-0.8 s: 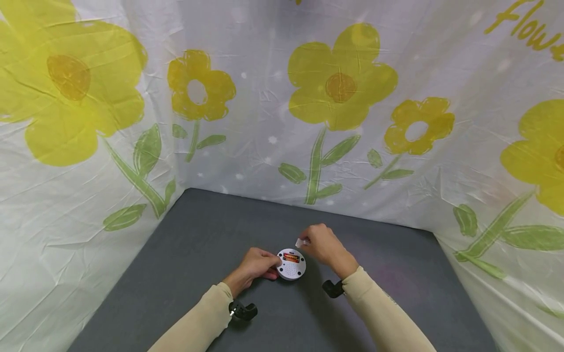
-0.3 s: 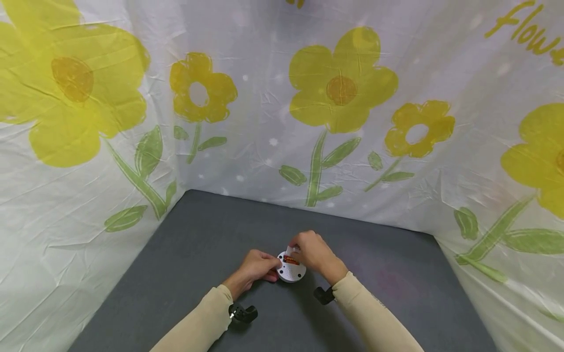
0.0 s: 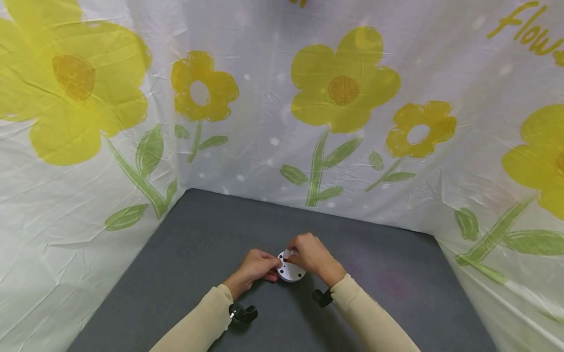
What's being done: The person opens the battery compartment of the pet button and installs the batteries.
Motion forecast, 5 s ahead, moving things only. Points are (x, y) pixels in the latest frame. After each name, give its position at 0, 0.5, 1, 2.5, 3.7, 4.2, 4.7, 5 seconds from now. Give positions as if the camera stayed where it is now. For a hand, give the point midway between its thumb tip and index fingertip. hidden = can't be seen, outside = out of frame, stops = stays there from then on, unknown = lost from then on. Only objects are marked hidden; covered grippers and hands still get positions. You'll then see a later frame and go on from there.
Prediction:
right hand: (282, 254) (282, 254) (285, 251) (292, 252) (301, 259) stops

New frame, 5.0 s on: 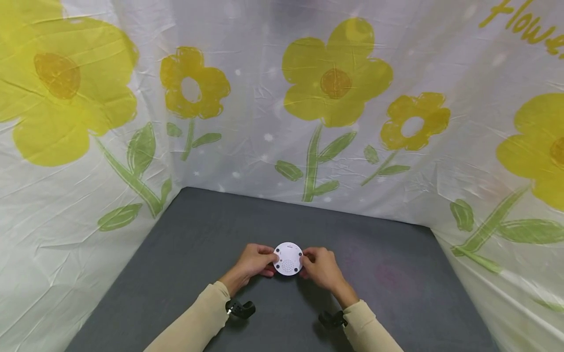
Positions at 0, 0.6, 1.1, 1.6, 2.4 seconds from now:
round white and blue pet button: (287, 259) (287, 250) (289, 244) (288, 250) (288, 262)
left hand: (273, 256) (273, 237) (275, 240) (277, 245) (279, 261)
right hand: (294, 256) (297, 243) (295, 245) (293, 251) (291, 265)

